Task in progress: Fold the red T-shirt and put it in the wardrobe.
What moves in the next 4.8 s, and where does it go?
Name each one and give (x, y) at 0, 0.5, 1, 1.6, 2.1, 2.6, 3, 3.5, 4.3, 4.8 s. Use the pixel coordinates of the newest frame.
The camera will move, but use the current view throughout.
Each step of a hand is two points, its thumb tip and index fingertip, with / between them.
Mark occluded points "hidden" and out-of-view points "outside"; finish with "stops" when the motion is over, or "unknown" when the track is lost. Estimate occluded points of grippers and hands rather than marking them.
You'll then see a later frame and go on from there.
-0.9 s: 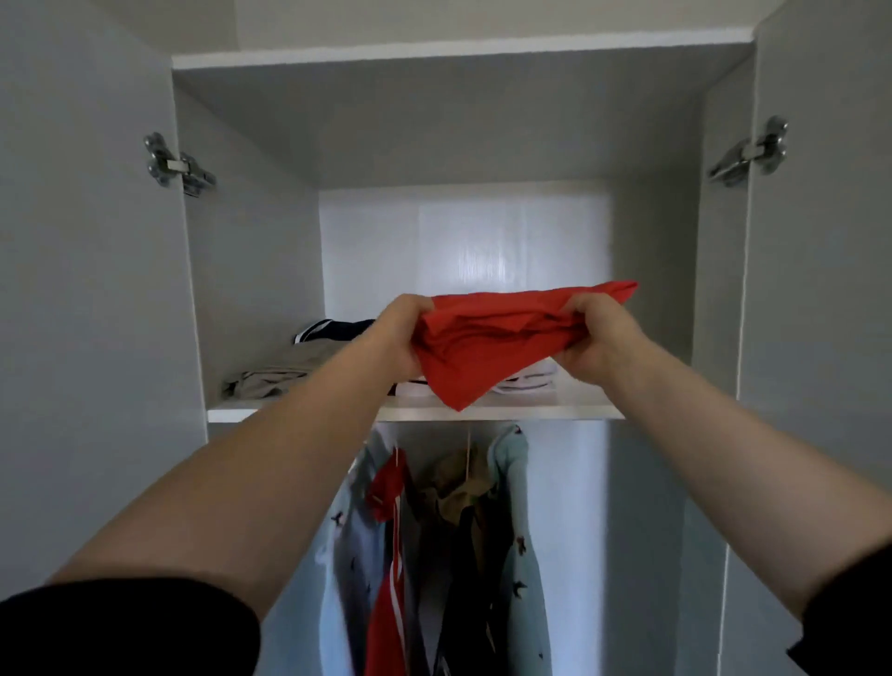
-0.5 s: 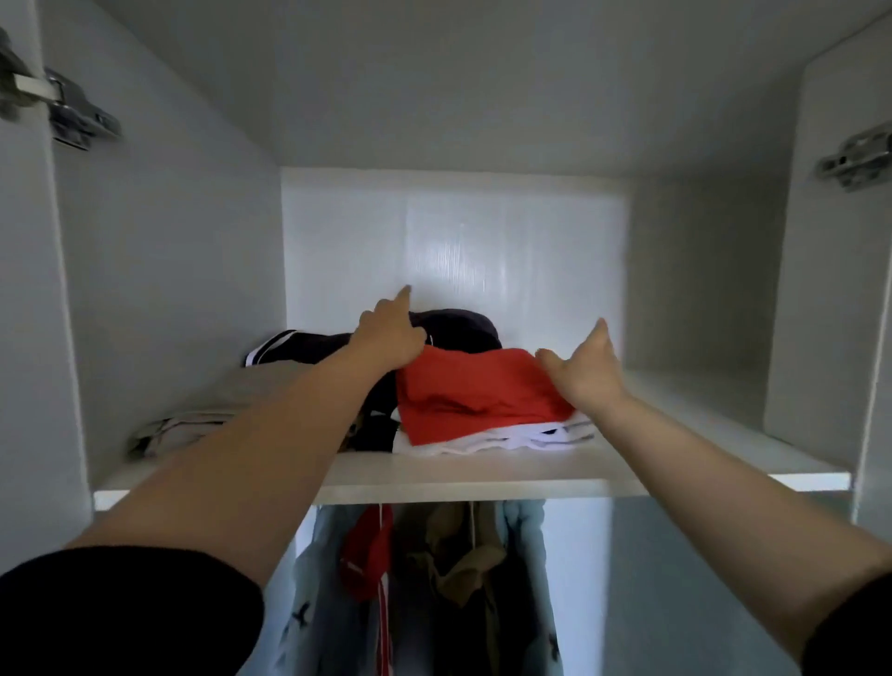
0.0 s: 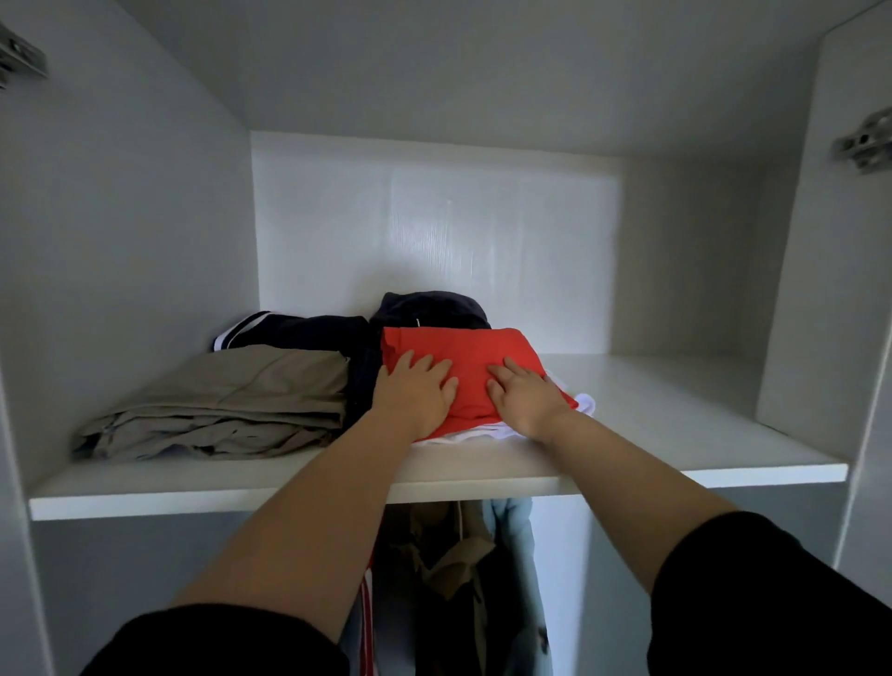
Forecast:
folded red T-shirt: (467, 372) (448, 374) stops
white wardrobe door with black knob: (874, 502) (874, 502) (874, 502) outside outside (713, 595) (711, 534) (694, 605) stops
white wardrobe door with black knob: (14, 585) (14, 585) (14, 585) (14, 585) (14, 585) (14, 585) (14, 585) (14, 585) outside outside
left hand: (452, 374)/(447, 356) (625, 493)/(609, 453) outside unknown
right hand: (489, 379)/(489, 361) (727, 472)/(721, 429) unknown

